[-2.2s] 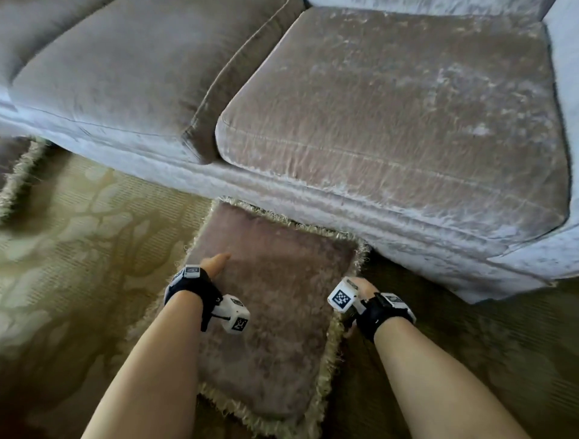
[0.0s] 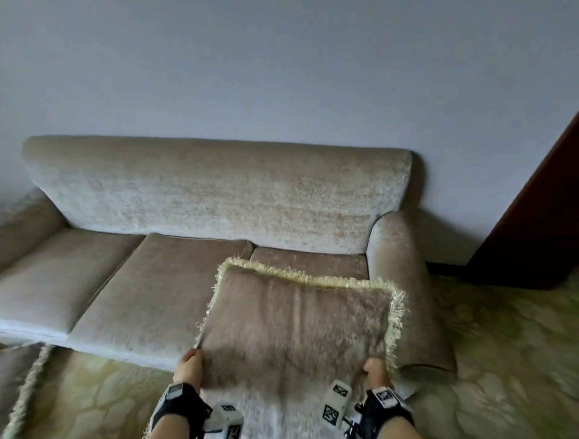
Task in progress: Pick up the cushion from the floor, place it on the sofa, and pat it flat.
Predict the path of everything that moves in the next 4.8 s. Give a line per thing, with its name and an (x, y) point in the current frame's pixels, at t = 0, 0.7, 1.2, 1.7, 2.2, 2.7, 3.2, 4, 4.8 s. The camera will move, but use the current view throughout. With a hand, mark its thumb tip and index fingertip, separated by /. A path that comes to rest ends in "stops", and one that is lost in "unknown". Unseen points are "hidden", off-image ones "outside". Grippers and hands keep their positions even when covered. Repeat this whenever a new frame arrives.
taupe velvet cushion with cream fringe: hidden (318, 237) (312, 197) (317, 210) (316, 200) (314, 210) (315, 209) (317, 215) (311, 189)

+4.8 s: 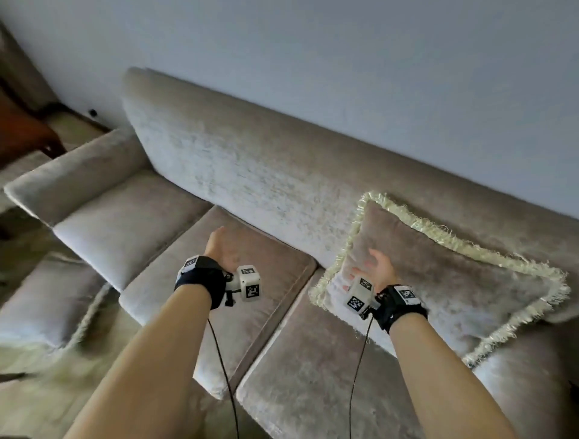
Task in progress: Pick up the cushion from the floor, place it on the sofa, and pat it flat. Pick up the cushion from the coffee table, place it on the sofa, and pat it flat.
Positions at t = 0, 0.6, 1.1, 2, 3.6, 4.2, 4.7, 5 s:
taupe velvet cushion with cream fringe: hidden outside outside outside (64, 175) (227, 199) (236, 201) (240, 204)
left hand: (233, 227)/(243, 234) outside outside outside (12, 147)/(9, 153) (200, 169)/(197, 174) (208, 180)/(206, 186) (210, 181)/(211, 185)
right hand: (365, 247)/(361, 257) (44, 275)/(61, 280) outside outside (157, 139)/(174, 161) (291, 193)/(302, 212) (294, 203)/(304, 216) (301, 203)/(314, 218)

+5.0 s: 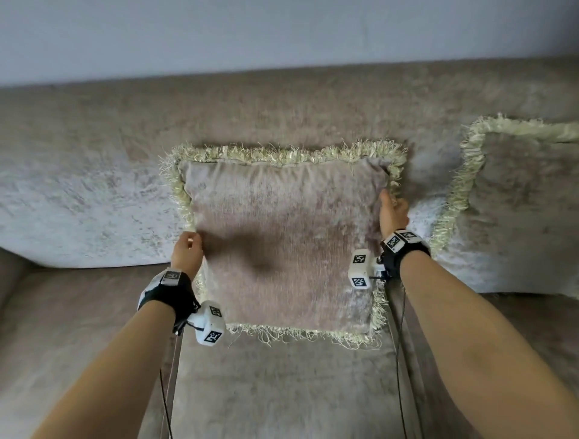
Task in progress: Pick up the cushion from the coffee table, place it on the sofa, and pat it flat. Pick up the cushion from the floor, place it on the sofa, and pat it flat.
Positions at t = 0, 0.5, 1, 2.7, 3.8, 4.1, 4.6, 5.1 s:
taupe velvet cushion with cream fringe: (288, 243) (290, 247) (289, 249) (298, 233) (312, 246) stops
left hand: (198, 234)/(201, 240) (251, 176)/(251, 156) (283, 227)/(279, 197) (206, 296)/(220, 302) outside outside outside outside
right hand: (382, 189)/(393, 198) (296, 186)/(290, 162) (305, 218)/(306, 186) (359, 299)/(352, 298) outside outside outside outside

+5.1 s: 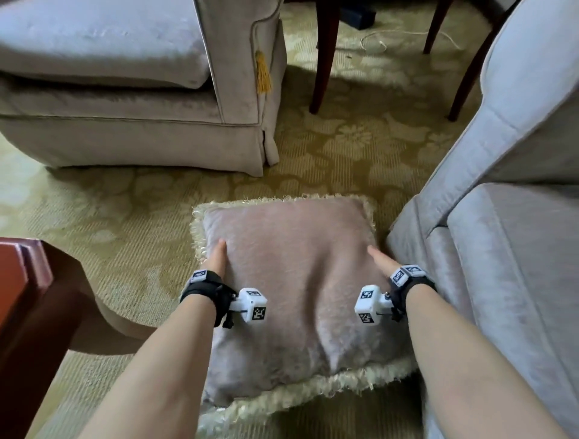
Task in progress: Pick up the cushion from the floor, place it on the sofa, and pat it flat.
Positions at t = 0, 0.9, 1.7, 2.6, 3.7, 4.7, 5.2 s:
taupe velvet cushion with cream fringe: (299, 297) outside hidden hidden hidden hidden hidden

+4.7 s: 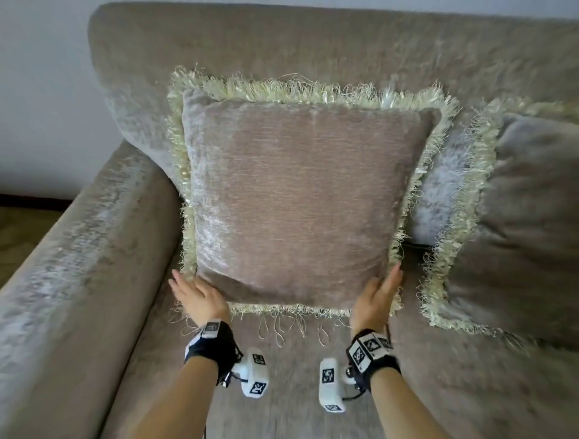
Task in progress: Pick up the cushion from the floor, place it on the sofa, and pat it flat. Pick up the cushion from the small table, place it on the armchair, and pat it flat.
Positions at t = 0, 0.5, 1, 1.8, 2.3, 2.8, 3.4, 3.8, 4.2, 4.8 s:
taupe velvet cushion with cream fringe: (300, 199) (305, 208) (321, 158) hidden hidden hidden hidden hidden hidden hidden
left hand: (193, 279)/(176, 273) (193, 281)/(208, 290) outside unknown
right hand: (376, 274)/(399, 261) (388, 273)/(379, 279) (244, 43)/(231, 101) unknown

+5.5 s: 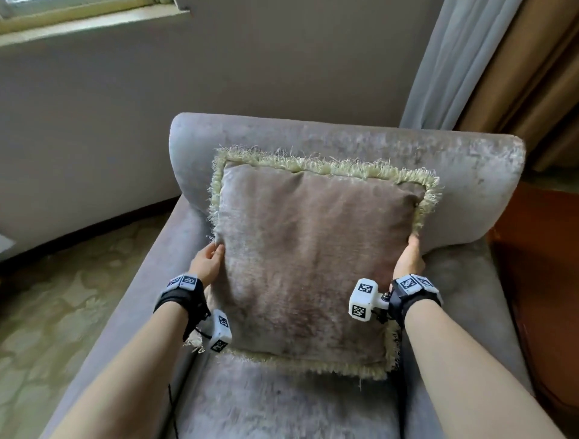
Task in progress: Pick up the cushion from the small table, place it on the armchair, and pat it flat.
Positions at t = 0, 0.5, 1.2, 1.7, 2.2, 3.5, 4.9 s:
taupe velvet cushion with cream fringe: (312, 262) (310, 257) (301, 257) (297, 266) (304, 268) (303, 258) (304, 243)
left hand: (223, 246)/(224, 245) (235, 258)/(237, 263) (286, 208)/(295, 189) (287, 264)/(288, 233) (260, 279)/(256, 254) (301, 197)/(295, 171) (241, 206)/(236, 221)
right hand: (409, 232)/(403, 245) (403, 253)/(395, 262) (327, 221)/(324, 197) (309, 258)/(314, 231) (336, 290)/(349, 262) (383, 303)/(397, 290) (360, 222)/(366, 221)

